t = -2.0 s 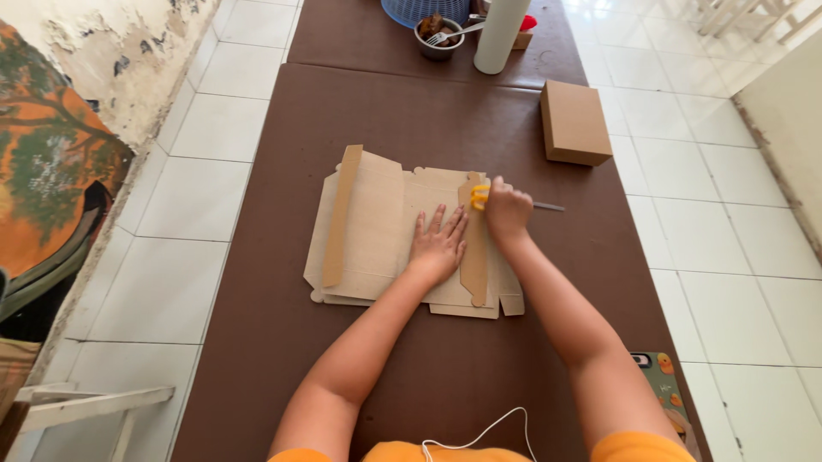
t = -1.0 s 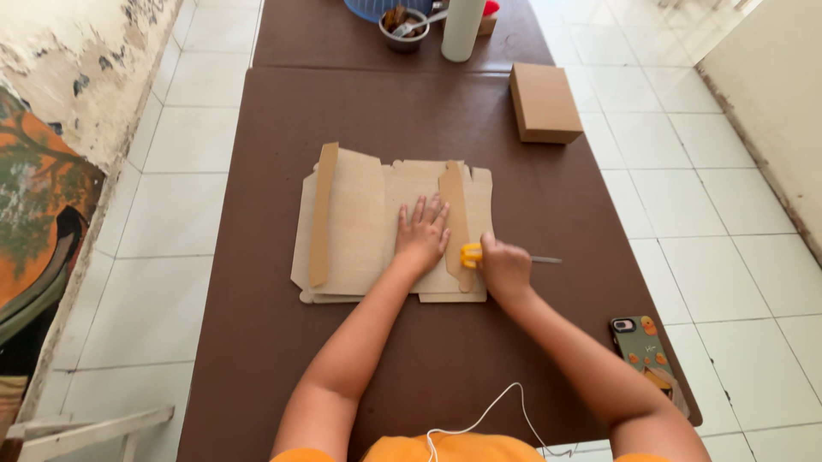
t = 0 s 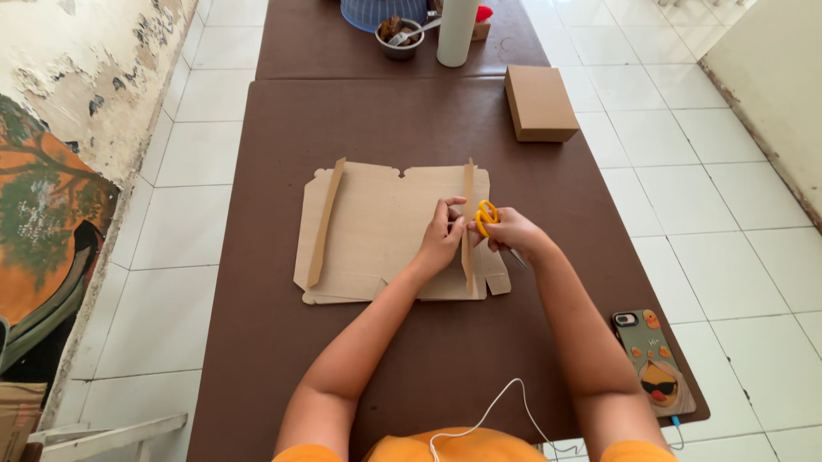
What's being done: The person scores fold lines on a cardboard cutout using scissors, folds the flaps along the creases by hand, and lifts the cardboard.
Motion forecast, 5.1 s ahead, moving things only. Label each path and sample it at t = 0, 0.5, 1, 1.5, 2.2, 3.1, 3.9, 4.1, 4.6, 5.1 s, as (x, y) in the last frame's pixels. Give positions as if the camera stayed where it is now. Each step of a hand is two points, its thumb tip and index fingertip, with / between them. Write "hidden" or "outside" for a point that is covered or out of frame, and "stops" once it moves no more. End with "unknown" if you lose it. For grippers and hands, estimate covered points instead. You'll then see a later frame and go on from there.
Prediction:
yellow-handled scissors: (497, 232) (520, 214) (473, 205) (427, 229) (489, 240) (482, 192) (487, 254) (484, 221) (479, 184) (488, 241)
cardboard box cutout with folded flaps: (390, 231) (442, 232) (423, 238) stops
left hand: (461, 219)/(462, 201) (427, 241)/(414, 225) (409, 248)/(406, 232) (401, 234)/(405, 215) (440, 263)/(429, 216) stops
right hand: (471, 226)/(478, 233) (499, 220)/(511, 207) (442, 212)/(440, 214) (413, 242)/(437, 240) (471, 239)/(482, 237) (477, 183)/(477, 185) (479, 247)/(479, 249) (477, 211)/(477, 213) (476, 173)/(476, 177) (481, 232)/(481, 230)

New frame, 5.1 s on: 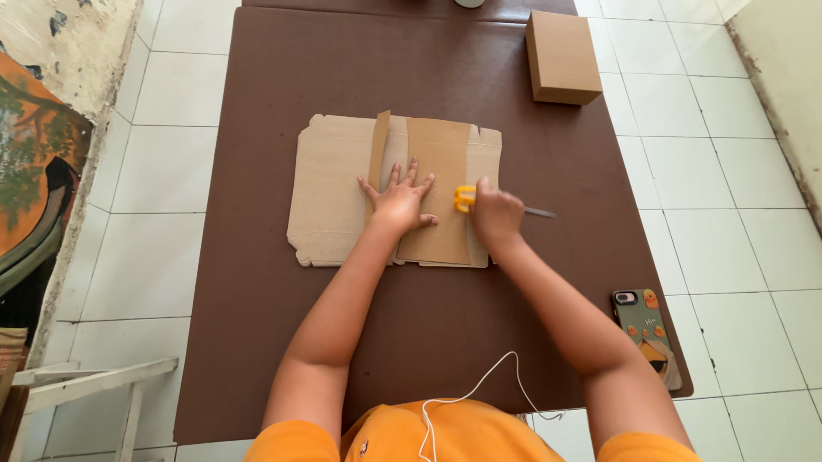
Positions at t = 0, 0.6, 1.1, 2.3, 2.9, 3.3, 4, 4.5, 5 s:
yellow-handled scissors: (489, 204) (490, 202) (485, 137) (502, 210) (539, 185) (549, 189) (532, 196) (523, 193) (484, 183)
cardboard box cutout with folded flaps: (421, 191) (421, 191) (420, 193) (422, 194) (406, 175) (408, 174) (416, 196) (406, 213) (396, 249)
left hand: (436, 228)/(433, 177) (438, 229)/(434, 176) (436, 229)/(432, 178) (443, 202)/(402, 180) (408, 189)/(425, 169) (403, 216)/(422, 206) (426, 137)/(420, 105) (427, 119)/(426, 120) (442, 157)/(431, 156)
right hand: (483, 194)/(483, 192) (482, 193)/(481, 197) (481, 126)/(481, 130) (480, 211)/(491, 196) (511, 188)/(520, 169) (519, 193)/(528, 174) (508, 208)/(509, 186) (500, 202)/(507, 177) (471, 184)/(475, 163)

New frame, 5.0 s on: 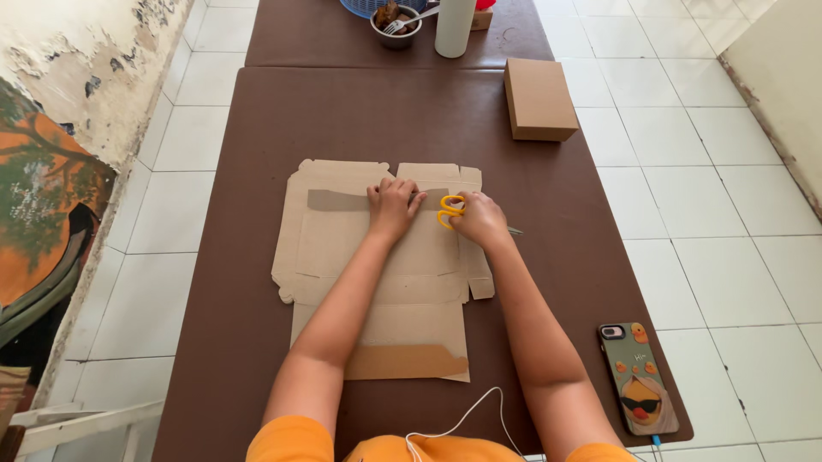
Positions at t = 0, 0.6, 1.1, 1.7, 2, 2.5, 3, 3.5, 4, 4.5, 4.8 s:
yellow-handled scissors: (466, 217) (449, 235) (462, 207) (459, 185) (461, 198) (455, 190) (457, 192) (459, 208) (471, 226) (482, 223) (473, 226)
cardboard box cutout with folded flaps: (383, 282) (385, 291) (388, 285) (389, 285) (388, 284) (389, 285) (389, 283) (385, 284) (387, 269) (406, 254) (403, 256)
left hand: (424, 193)/(415, 193) (415, 191)/(407, 168) (421, 200)/(413, 166) (421, 202)/(414, 168) (421, 201)/(415, 169) (419, 201)/(414, 172) (420, 200)/(413, 173) (423, 202)/(422, 195) (414, 166)/(413, 160) (440, 203)/(445, 178) (440, 204)/(442, 179)
right hand: (453, 218)/(458, 198) (435, 242)/(428, 213) (456, 198)/(456, 195) (456, 176)/(455, 177) (451, 199)/(456, 190) (449, 181)/(450, 174) (454, 186)/(453, 180) (445, 208)/(454, 194) (450, 231)/(466, 237) (458, 218)/(481, 208) (457, 229)/(465, 214)

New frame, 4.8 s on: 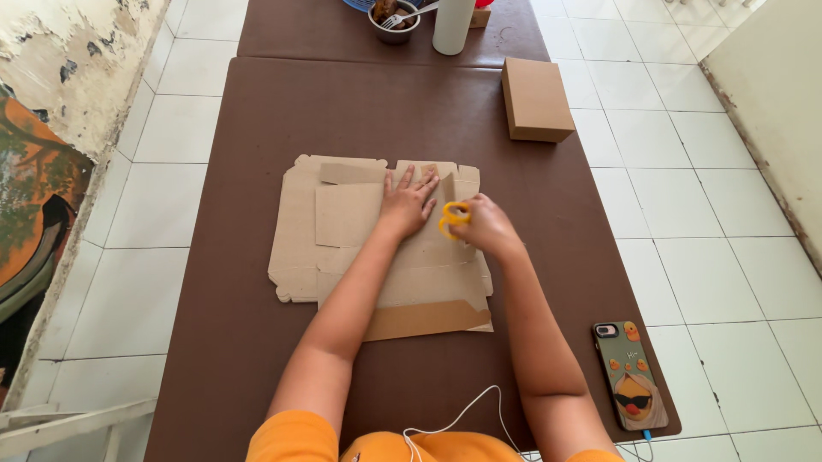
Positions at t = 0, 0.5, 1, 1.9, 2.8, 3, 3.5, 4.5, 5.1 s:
yellow-handled scissors: (467, 225) (453, 242) (467, 219) (470, 205) (461, 170) (462, 169) (472, 225) (466, 173) (476, 227)
right hand: (452, 227)/(460, 212) (436, 253)/(433, 226) (457, 210)/(456, 212) (461, 200)/(461, 192) (454, 158)/(454, 159) (457, 158)/(457, 161) (463, 221)/(465, 216) (459, 161)/(461, 162) (466, 219)/(467, 212)

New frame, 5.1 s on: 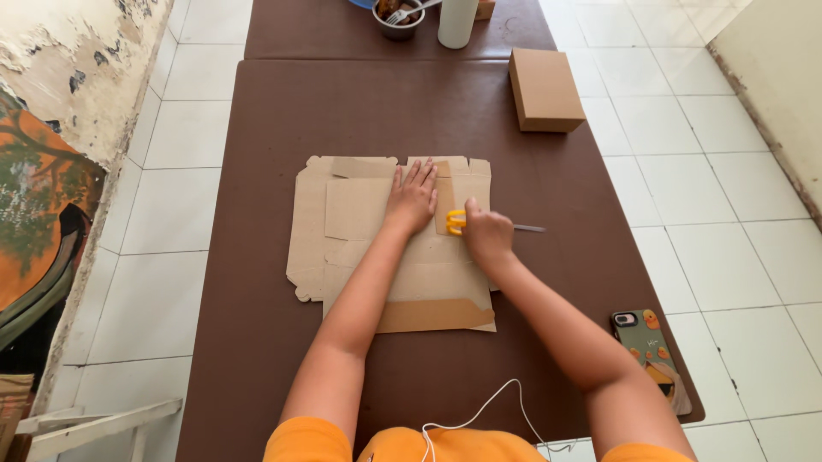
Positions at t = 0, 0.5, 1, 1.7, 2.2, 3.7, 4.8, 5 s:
yellow-handled scissors: (482, 225) (477, 226) (480, 213) (477, 200) (468, 226) (480, 204) (479, 206) (481, 189)
cardboard box cutout with folded flaps: (398, 246) (394, 248) (396, 216) (396, 207) stops
left hand: (434, 192)/(433, 166) (437, 207)/(420, 166) (441, 175)/(445, 149) (457, 235)/(442, 187) (440, 206)/(440, 189) stops
right hand: (472, 218)/(473, 210) (460, 226)/(472, 216) (458, 219)/(471, 220) (462, 204)/(468, 192) (455, 233)/(452, 212) (473, 193)/(473, 194) (470, 195)/(470, 196) (473, 178)/(474, 176)

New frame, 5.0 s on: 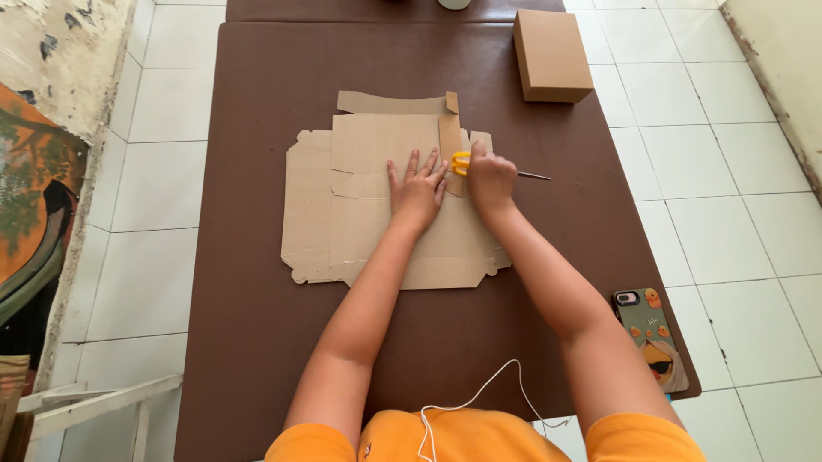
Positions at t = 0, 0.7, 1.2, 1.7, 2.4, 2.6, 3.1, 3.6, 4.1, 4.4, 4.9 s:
yellow-handled scissors: (487, 168) (486, 192) (489, 196) (499, 200) (508, 207) (505, 210) (504, 201) (483, 227) (472, 239) (473, 210) (491, 205)
cardboard box cutout with folded flaps: (397, 187) (398, 188) (401, 191) (399, 168) (406, 166) (405, 161) (402, 161) stops
left hand: (443, 183)/(446, 163) (443, 183)/(446, 164) (464, 265)/(446, 208) (459, 226)/(446, 178) (461, 227)/(460, 185) (475, 238)/(454, 182) (479, 241)/(452, 181) (439, 223)/(437, 167) (445, 178)/(460, 140) (444, 178)/(444, 150) (443, 177)/(444, 148)
right hand: (479, 156)/(479, 154) (479, 183)/(478, 178) (474, 192)/(487, 183) (478, 195)/(495, 181) (483, 202)/(484, 198) (483, 209)/(489, 199) (481, 201)/(491, 204) (466, 232)/(458, 197) (456, 254)/(447, 208) (453, 230)/(457, 203) (481, 195)/(483, 192)

